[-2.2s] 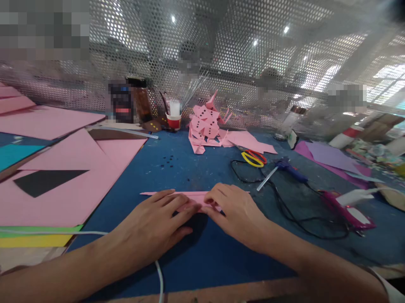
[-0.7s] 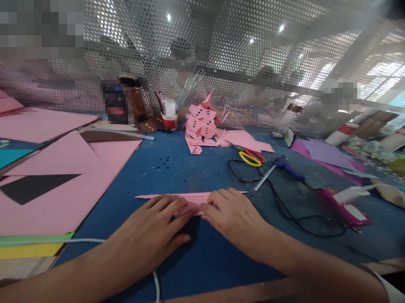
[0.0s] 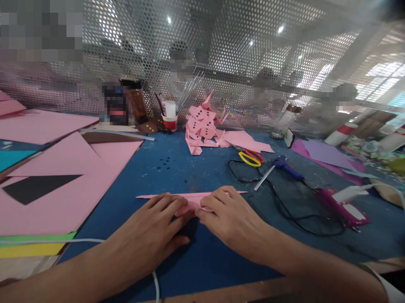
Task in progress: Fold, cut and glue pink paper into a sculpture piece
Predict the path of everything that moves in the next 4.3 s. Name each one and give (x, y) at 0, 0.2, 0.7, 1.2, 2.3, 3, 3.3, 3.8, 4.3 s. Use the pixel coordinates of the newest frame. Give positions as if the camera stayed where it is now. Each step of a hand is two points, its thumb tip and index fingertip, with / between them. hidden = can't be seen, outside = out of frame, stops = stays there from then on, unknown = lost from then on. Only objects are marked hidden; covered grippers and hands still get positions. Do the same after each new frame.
long folded pink paper piece: (194, 201) (194, 202) (193, 201) (194, 202) (195, 203) (194, 204) (192, 196) (177, 185) (181, 193)
left hand: (186, 236)/(195, 213) (186, 235)/(197, 211) (186, 247)/(195, 217) (188, 244)/(193, 221) (177, 238)/(188, 217) (179, 225)/(188, 215) (182, 206)/(188, 182) (182, 186)/(172, 189) (185, 198)/(175, 198)
right hand: (205, 217)/(202, 215) (204, 221)/(201, 219) (202, 223)/(202, 221) (205, 223)/(205, 223) (214, 227)/(217, 223) (214, 192)/(215, 194) (211, 185)/(210, 189) (196, 190)/(204, 183) (197, 186)/(202, 192)

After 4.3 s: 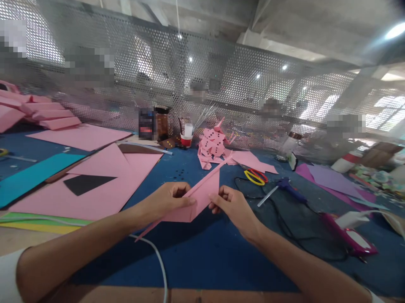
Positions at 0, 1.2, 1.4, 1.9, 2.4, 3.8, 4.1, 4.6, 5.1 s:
long folded pink paper piece: (195, 199) (191, 193) (191, 191) (184, 182) (179, 180) (185, 185) stops
scissors with red and yellow handles: (252, 174) (252, 174) (254, 174) (251, 178) (231, 199) (225, 213) stops
left hand: (199, 203)/(189, 203) (193, 201)/(190, 201) (194, 200)/(189, 200) (190, 186)/(186, 189) (185, 182)/(179, 186) (189, 189)/(186, 194) (188, 190)/(186, 193) (188, 191)/(189, 193) (188, 191)/(190, 191)
right hand: (208, 194)/(212, 201) (248, 173)/(251, 168) (250, 171)/(253, 166) (245, 178)/(243, 186) (222, 209)/(224, 211) (217, 220)/(227, 224) stops

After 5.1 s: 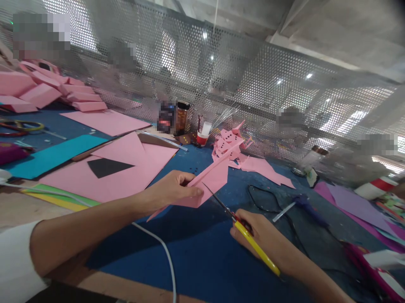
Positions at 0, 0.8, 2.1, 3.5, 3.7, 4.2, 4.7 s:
long folded pink paper piece: (202, 188) (202, 187) (202, 187) (201, 188) (201, 188) (200, 186) (198, 180)
scissors with red and yellow handles: (238, 222) (237, 223) (237, 223) (236, 223) (236, 223) (235, 222) (253, 214)
left hand: (206, 193)/(206, 192) (206, 194)/(205, 193) (206, 193)/(200, 196) (208, 190)/(203, 195) (207, 190)/(205, 194) (207, 188)/(202, 193) (204, 187)/(197, 188)
right hand: (232, 228)/(241, 234) (232, 228)/(241, 235) (234, 229)/(242, 235) (239, 231)/(243, 235) (237, 231)/(242, 236) (235, 229)/(240, 235) (248, 217)/(256, 222)

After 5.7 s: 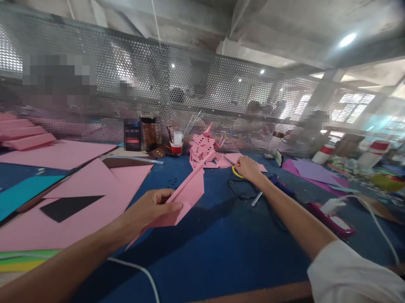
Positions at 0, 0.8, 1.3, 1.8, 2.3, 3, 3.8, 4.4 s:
long folded pink paper piece: (179, 202) (187, 215) (189, 223) (192, 226) stops
left hand: (187, 208)/(184, 205) (198, 215)/(197, 209) (199, 221)/(200, 215) (195, 213)/(198, 211) (186, 234)/(196, 236) (187, 235)/(194, 234) (188, 236)/(195, 233) (188, 238)/(196, 233)
right hand: (233, 166)/(235, 164) (208, 223)/(207, 218) (207, 224)/(206, 225) (208, 225)/(206, 229) (206, 224)/(207, 227) (208, 220)/(208, 225) (207, 223)/(208, 225) (209, 219)/(209, 224)

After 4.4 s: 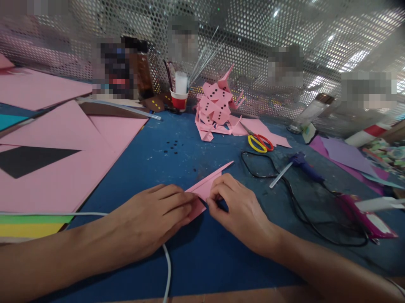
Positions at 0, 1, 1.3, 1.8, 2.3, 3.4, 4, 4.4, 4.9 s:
left hand: (185, 217)/(196, 210) (184, 219)/(200, 209) (185, 218)/(200, 210) (189, 219)/(202, 209) (189, 219)/(201, 208) (188, 218)/(200, 208) (189, 219)/(202, 208) (189, 221)/(203, 207) (191, 225)/(202, 210)
right hand: (214, 197)/(214, 204) (214, 196)/(214, 203) (214, 196)/(215, 202) (214, 197)/(213, 202) (213, 202)/(202, 203) (215, 203)/(207, 207) (218, 203)/(205, 207) (220, 203)/(210, 207) (218, 203)/(206, 206)

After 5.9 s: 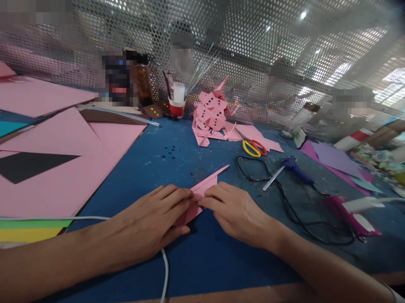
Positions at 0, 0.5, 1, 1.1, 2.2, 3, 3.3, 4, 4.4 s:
left hand: (190, 227)/(196, 206) (190, 227)/(193, 208) (188, 227)/(191, 212) (188, 227)/(190, 213) (187, 225)/(186, 214) (186, 225)/(186, 214) (186, 226)/(187, 214) (187, 225)/(187, 214) (186, 223)/(196, 209)
right hand: (213, 205)/(198, 205) (212, 206)/(196, 202) (209, 205)/(197, 204) (210, 206)/(196, 204) (216, 203)/(199, 205) (212, 205)/(197, 204) (211, 204)/(195, 202) (218, 207)/(208, 213) (216, 186)/(204, 180)

